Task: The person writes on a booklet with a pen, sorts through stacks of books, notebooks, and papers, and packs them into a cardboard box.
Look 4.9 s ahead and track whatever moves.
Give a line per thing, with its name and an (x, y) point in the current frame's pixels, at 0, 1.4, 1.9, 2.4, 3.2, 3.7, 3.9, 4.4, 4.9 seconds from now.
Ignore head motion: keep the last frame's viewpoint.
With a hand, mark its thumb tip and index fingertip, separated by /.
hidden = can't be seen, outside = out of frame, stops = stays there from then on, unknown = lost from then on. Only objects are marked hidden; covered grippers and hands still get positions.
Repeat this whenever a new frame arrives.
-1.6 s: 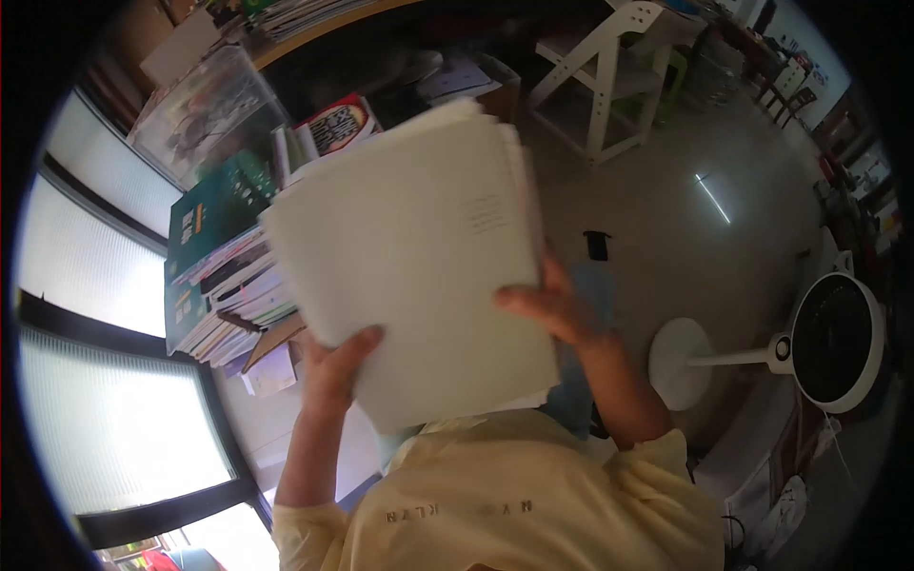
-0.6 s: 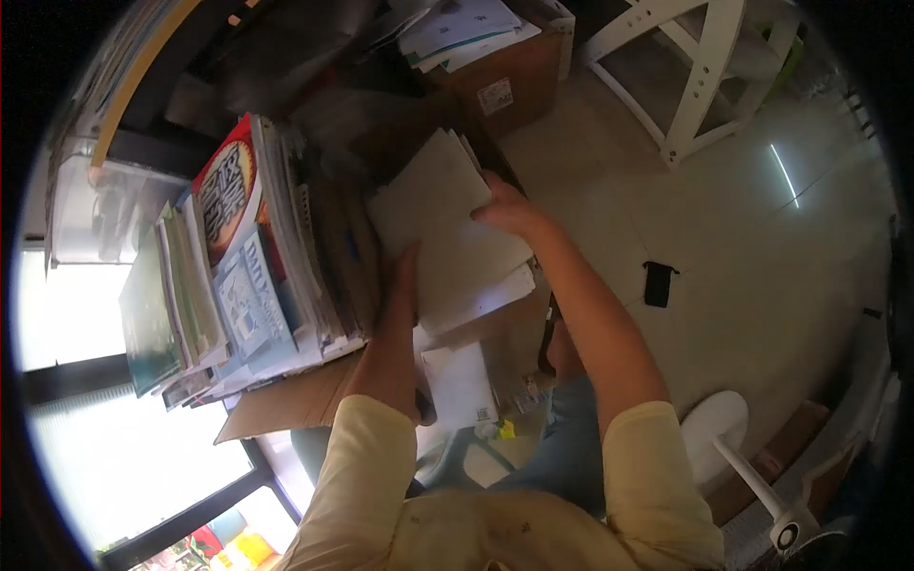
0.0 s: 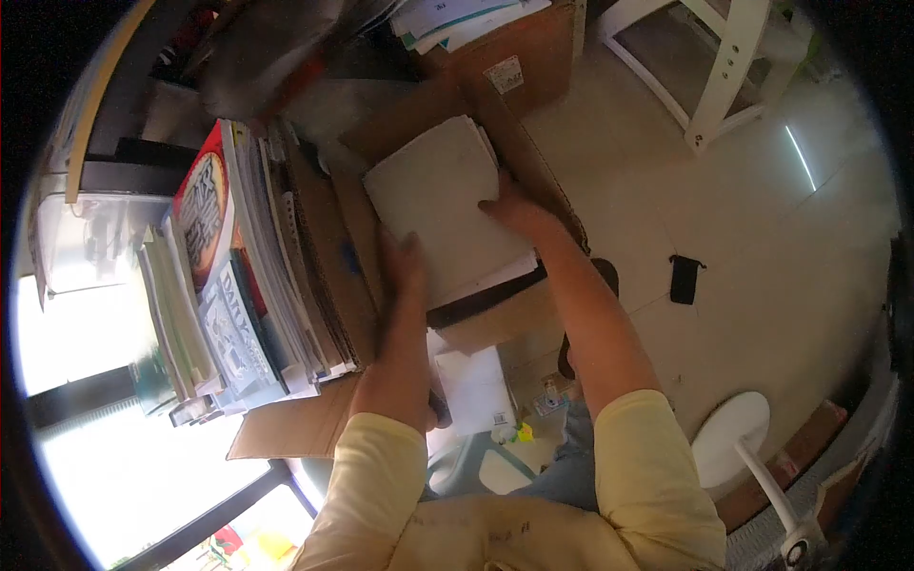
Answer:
dark teal physics textbooks: (149, 325) (149, 325) (149, 325) (150, 341) (141, 367) (131, 386) (139, 415) (198, 491) outside
left hand: (411, 239)/(382, 228) (434, 525)/(459, 498) (351, 570)/(380, 557) (270, 550)/(297, 532) (279, 533)/(303, 512) (162, 484)/(157, 453) (148, 459)/(151, 445) (206, 532)/(189, 502) outside
right hand: (479, 206)/(498, 175) (236, 504)/(208, 463) (171, 434)/(140, 417) (170, 423)/(142, 402) (168, 430)/(147, 425) (146, 435)/(132, 436) (169, 485)/(160, 485) (219, 538)/(194, 502) outside

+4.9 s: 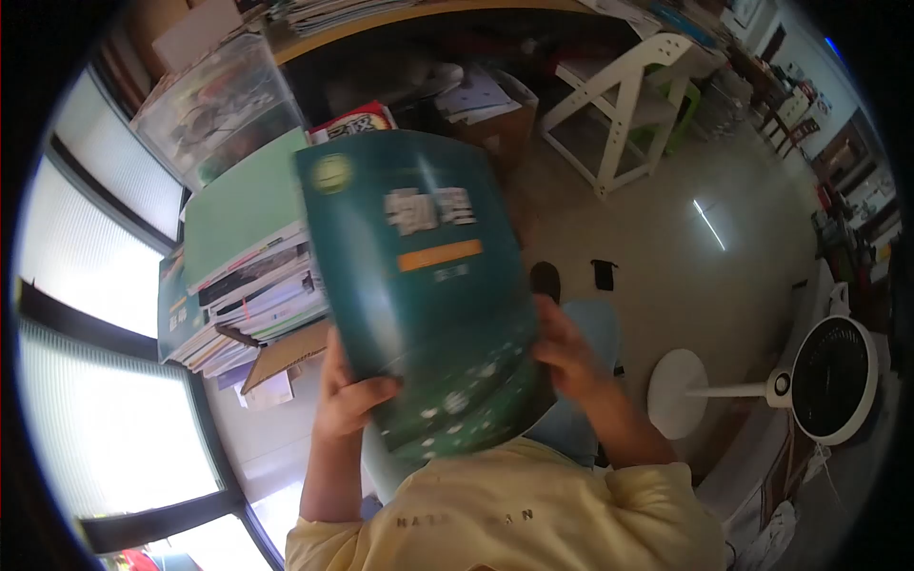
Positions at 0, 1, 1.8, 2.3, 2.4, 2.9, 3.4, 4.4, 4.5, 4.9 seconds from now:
dark teal physics textbooks: (426, 285) (460, 207) (459, 199) (466, 193) stops
stack of books with light green cover: (246, 208) (246, 208) (246, 208) (246, 208) (246, 208) (246, 208) (246, 208) (225, 194) (225, 203) (239, 260)
left hand: (390, 387)/(374, 307) (461, 265)/(443, 247) (526, 336)/(532, 315) (499, 333)/(505, 326) (496, 328)/(501, 320) (500, 326)/(510, 314) (503, 337)/(524, 311) (225, 252)/(238, 235) (211, 242)/(231, 227) (210, 290)/(210, 278)
right hand: (546, 354)/(506, 303) (494, 220)/(497, 208) (478, 227)/(477, 203) (435, 257)/(426, 236) (439, 259)/(431, 237) (451, 172)/(451, 152) (298, 237)/(268, 200) (249, 200)/(232, 192) (249, 224)/(236, 217) (279, 266)/(250, 221)

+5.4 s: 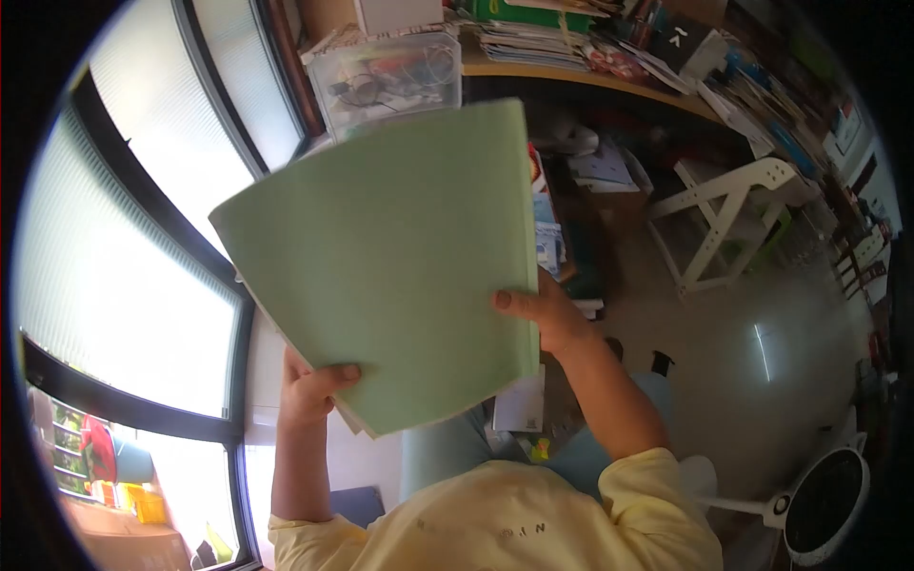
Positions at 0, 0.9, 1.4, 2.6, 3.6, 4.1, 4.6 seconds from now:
stack of books with light green cover: (400, 264) (397, 381) (553, 331) (599, 279) (566, 255) (574, 281) (574, 281)
left hand: (351, 369)/(350, 323) (401, 410)/(388, 389) (518, 376)/(513, 344) (589, 275)/(567, 266) (578, 303)/(579, 278) (549, 437)/(564, 422) (497, 446)/(506, 430)
right hand: (495, 297)/(466, 268) (488, 412)/(506, 369) (621, 378)/(632, 341) (627, 275)/(626, 271) (592, 262)/(606, 247) (566, 323)/(561, 315) (576, 358)/(572, 345)

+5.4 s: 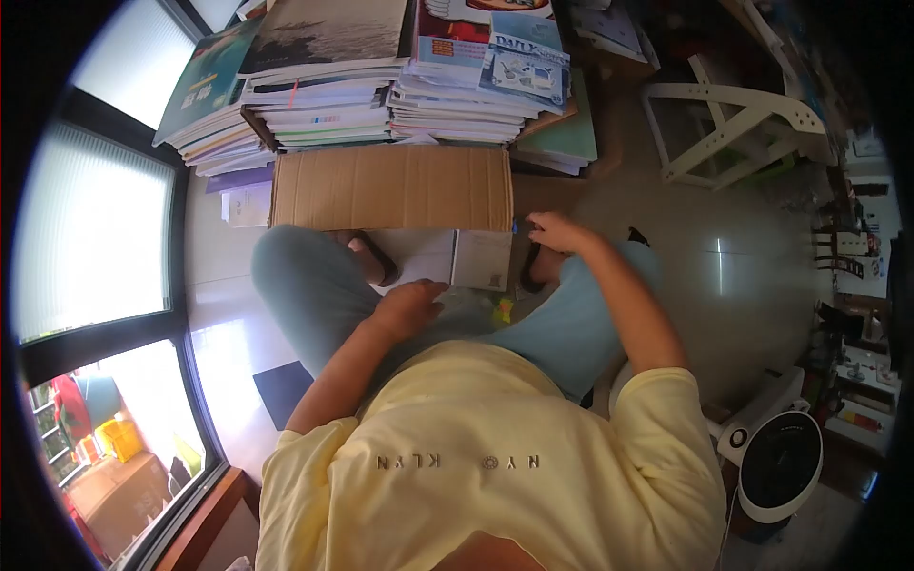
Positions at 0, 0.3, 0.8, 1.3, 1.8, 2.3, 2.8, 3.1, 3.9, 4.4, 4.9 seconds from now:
left hand: (436, 305)/(443, 284) (409, 261)/(406, 233) (409, 261)/(416, 237) (409, 267)/(416, 241) (408, 264)/(412, 245) (415, 261)/(424, 237) (409, 269)/(414, 245) (408, 263)/(417, 239) (211, 108)/(215, 113) (221, 106)/(221, 111) (225, 99)/(232, 108)
right hand: (530, 237)/(528, 221) (492, 256)/(497, 248) (455, 284)/(453, 272) (419, 305)/(420, 291) (411, 317)/(407, 303) (422, 320)/(415, 303) (407, 327)/(397, 309) (417, 315)/(405, 298) unknown

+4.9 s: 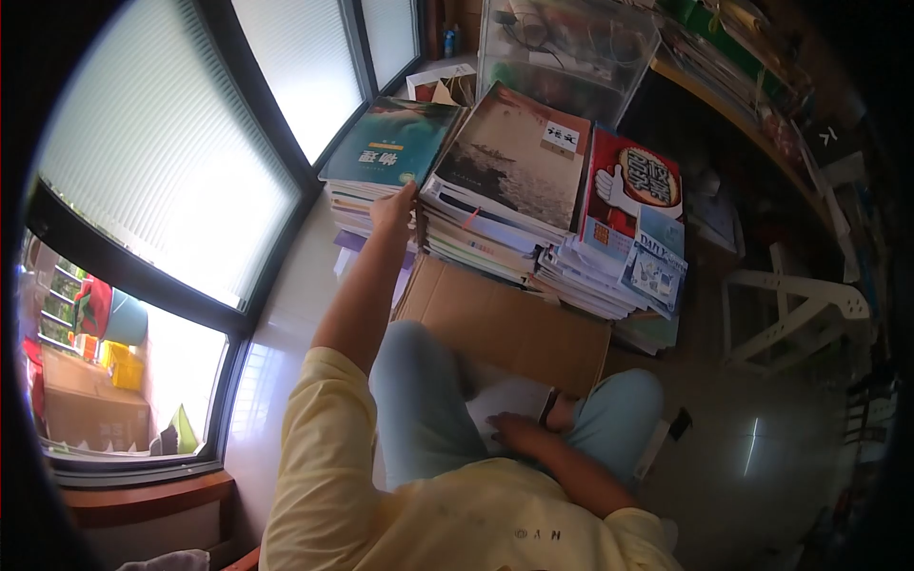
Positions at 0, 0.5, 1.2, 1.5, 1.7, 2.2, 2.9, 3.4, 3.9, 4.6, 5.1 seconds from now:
left hand: (413, 183)/(413, 193) (386, 232)/(387, 226) (424, 234)/(425, 228) (427, 235)/(426, 228) (426, 235)/(428, 231) (436, 229)/(437, 224) (435, 230)/(434, 223) (436, 233)/(438, 225) (439, 241)/(440, 234) (424, 244)/(428, 241) (428, 161)/(422, 149)
right hand: (495, 437)/(489, 421) (650, 532)/(636, 543) (707, 501)/(694, 513) (704, 487)/(691, 501) (705, 488)/(690, 503) (545, 390)/(540, 379) (524, 411)/(516, 390) (528, 402)/(527, 388) (523, 387)/(526, 394) (513, 382)/(515, 390) (517, 353)/(514, 350)

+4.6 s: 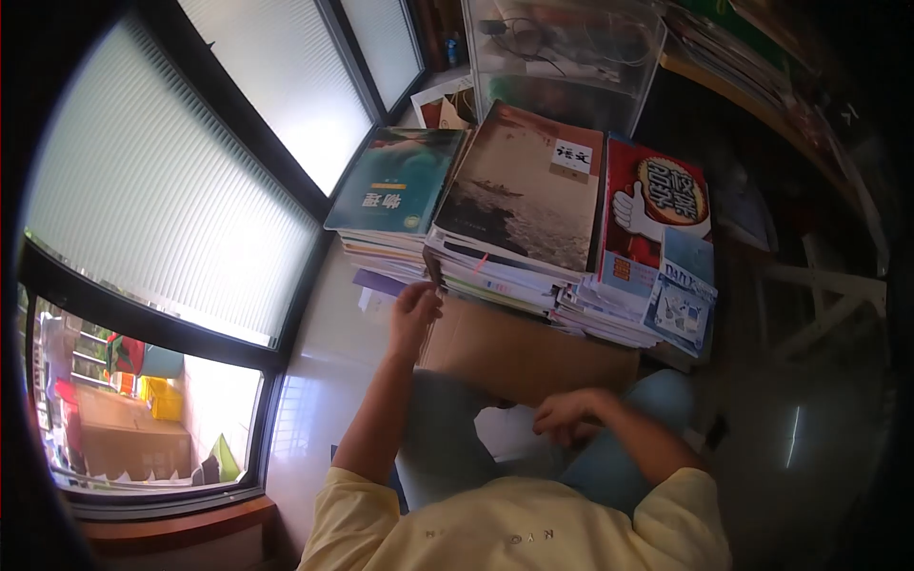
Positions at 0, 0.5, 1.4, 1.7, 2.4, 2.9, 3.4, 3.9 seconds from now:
left hand: (437, 296)/(441, 291) (432, 205)/(424, 192) (416, 248)/(427, 209) (414, 240)/(427, 208) (414, 234)/(418, 214) (404, 249)/(411, 226) (408, 269)/(409, 235) (454, 320)/(456, 289)
right hand: (538, 429)/(542, 434) (542, 401)/(539, 396) (541, 404)/(542, 399) (542, 400)/(540, 392) (541, 405)/(533, 377) (566, 384)/(556, 363) (560, 420)/(560, 400) (594, 470)/(594, 468)

